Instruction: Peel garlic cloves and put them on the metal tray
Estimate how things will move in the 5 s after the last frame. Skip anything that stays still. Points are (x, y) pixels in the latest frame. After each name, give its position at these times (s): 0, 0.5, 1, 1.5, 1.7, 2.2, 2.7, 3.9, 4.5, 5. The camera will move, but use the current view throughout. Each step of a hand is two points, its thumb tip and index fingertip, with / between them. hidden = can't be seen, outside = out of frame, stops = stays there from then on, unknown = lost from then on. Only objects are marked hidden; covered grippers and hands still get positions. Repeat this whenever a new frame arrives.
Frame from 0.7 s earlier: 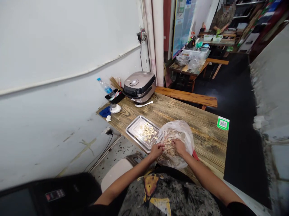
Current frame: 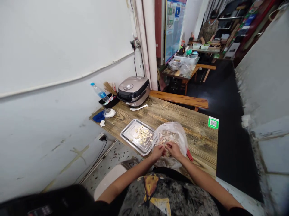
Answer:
garlic clove: (166, 145) (171, 146) (171, 144) (171, 146) (171, 146) (170, 144) (172, 143) (173, 145) (174, 147) (175, 151)
left hand: (165, 148)/(167, 150) (170, 146)/(171, 148) (170, 144)/(171, 147) (171, 148)/(172, 148) (171, 148)/(171, 149) (169, 143)/(171, 145) (172, 144)/(174, 144) (171, 145)/(173, 147) (173, 149)/(174, 151) (174, 152)/(175, 155)
right hand: (167, 145)/(166, 146) (172, 146)/(171, 148) (172, 146)/(172, 147) (173, 147)/(173, 149) (173, 147)/(173, 149) (171, 145)/(170, 143) (174, 143)/(172, 145) (173, 144)/(174, 148) (174, 148)/(175, 150) (175, 151)/(176, 153)

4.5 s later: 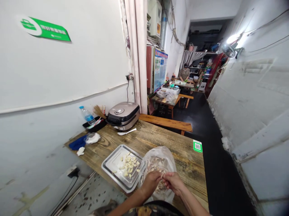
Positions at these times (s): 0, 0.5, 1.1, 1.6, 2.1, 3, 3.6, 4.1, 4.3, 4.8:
garlic clove: (162, 176) (164, 180) (160, 171) (161, 173) (160, 172) (161, 173) (164, 172) (164, 170) (164, 171) (166, 175)
left hand: (161, 178)/(163, 181) (162, 182)/(164, 186) (160, 173)/(163, 171) (161, 174)/(162, 175) (161, 173)/(162, 177) (161, 175)/(160, 176) (162, 173)/(163, 175) (165, 172)/(166, 172) (164, 172)/(165, 171) (163, 178)/(165, 176)
right hand: (163, 177)/(163, 179) (164, 180)/(165, 183) (161, 174)/(159, 171) (162, 176)/(159, 170) (163, 176)/(159, 171) (162, 175)/(158, 172) (168, 171)/(165, 171) (166, 173)/(164, 167) (165, 172)/(163, 172) (164, 174)/(165, 178)

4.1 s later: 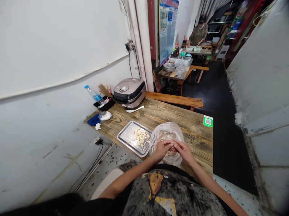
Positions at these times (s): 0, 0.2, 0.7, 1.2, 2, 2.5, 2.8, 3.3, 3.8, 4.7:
left hand: (174, 144)/(176, 144) (173, 144)/(174, 143) (172, 149)/(174, 147) (172, 150)/(172, 149) (169, 144)/(171, 143) (170, 144)/(172, 142) (170, 145)/(173, 143) (171, 144)/(174, 143) (169, 143)/(173, 141) (168, 139)/(168, 140)
right hand: (176, 145)/(173, 140) (175, 144)/(173, 144) (173, 145)/(174, 149) (172, 149)/(172, 150) (172, 145)/(174, 151) (172, 143)/(170, 143) (172, 144)/(170, 144) (171, 143)/(170, 146) (172, 143)/(170, 138) (170, 143)/(167, 142)

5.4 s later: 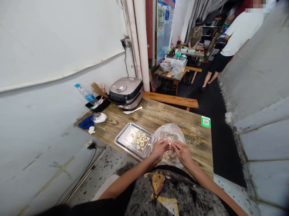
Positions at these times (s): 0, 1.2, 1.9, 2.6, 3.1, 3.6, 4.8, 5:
garlic clove: (170, 143) (173, 143) (175, 146) (175, 148) stops
left hand: (170, 141)/(170, 143) (172, 144)/(172, 140) (173, 146)/(173, 144) (174, 148)/(174, 147) (174, 148)/(174, 146) (174, 148)/(174, 146) (172, 148)/(173, 149) (172, 147)/(174, 149)
right hand: (173, 146)/(170, 144) (176, 142)/(175, 148) (178, 147)/(174, 147) (179, 148)/(176, 150) (179, 149)/(175, 149) (178, 149)/(175, 150) (175, 150)/(171, 151) (175, 151)/(171, 149)

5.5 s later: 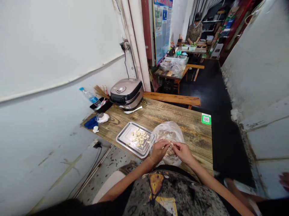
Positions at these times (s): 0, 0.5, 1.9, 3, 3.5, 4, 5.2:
garlic clove: (172, 144) (173, 146) (174, 143) (173, 142) (176, 139) (176, 144) hidden
right hand: (172, 146)/(169, 146) (172, 147)/(170, 148) (176, 142)/(174, 143) (173, 144)/(171, 144) (177, 140)/(175, 142) (177, 143)/(175, 146) (172, 147)/(171, 148)

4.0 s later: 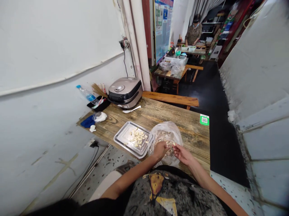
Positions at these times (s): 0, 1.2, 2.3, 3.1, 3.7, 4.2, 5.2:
garlic clove: hidden hidden hidden hidden (163, 144) (168, 147) (172, 143)
right hand: (175, 143)/(173, 147) (170, 147)/(169, 148) (169, 148)/(170, 149) unknown

